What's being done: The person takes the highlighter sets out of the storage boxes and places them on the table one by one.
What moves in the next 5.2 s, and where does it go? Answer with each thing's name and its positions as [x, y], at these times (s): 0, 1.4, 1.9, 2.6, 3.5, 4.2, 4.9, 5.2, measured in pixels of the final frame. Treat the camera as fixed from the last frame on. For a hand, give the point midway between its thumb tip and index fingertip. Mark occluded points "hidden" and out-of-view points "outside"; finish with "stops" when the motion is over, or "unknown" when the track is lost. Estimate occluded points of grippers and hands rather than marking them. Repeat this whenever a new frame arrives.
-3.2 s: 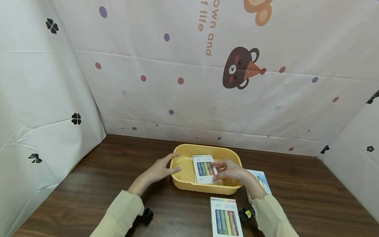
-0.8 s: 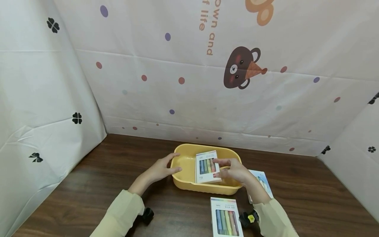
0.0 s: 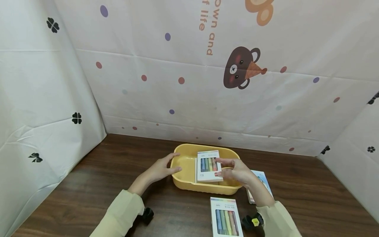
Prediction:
large white highlighter box with rainbow stripe: [210, 165] [203, 173] [200, 178] [193, 189] [188, 199] [183, 213] [182, 216] [179, 219]
right hand: [218, 168] [212, 177] [208, 182] [203, 192] [198, 203] [191, 218] [191, 224] [192, 226]

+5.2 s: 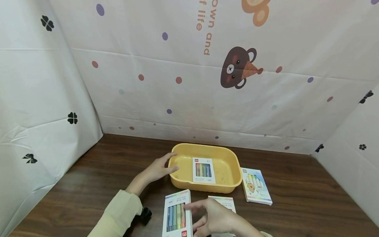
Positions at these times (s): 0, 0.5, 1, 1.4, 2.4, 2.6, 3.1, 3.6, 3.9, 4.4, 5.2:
right hand: [190, 225] [193, 222] [202, 202] [216, 185] [237, 166] [239, 164] [240, 167] [239, 169] stops

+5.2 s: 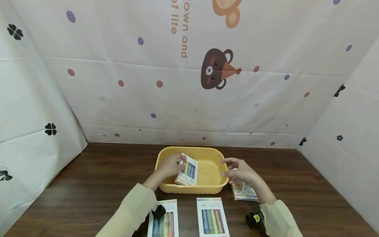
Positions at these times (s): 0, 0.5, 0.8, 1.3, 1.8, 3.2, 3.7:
small white highlighter box with red logo: [188, 170] [187, 169] [186, 167] [180, 158] [172, 151] [149, 147] [144, 148]
left hand: [187, 165] [186, 167] [184, 165] [175, 156] [164, 150] [140, 147] [134, 147]

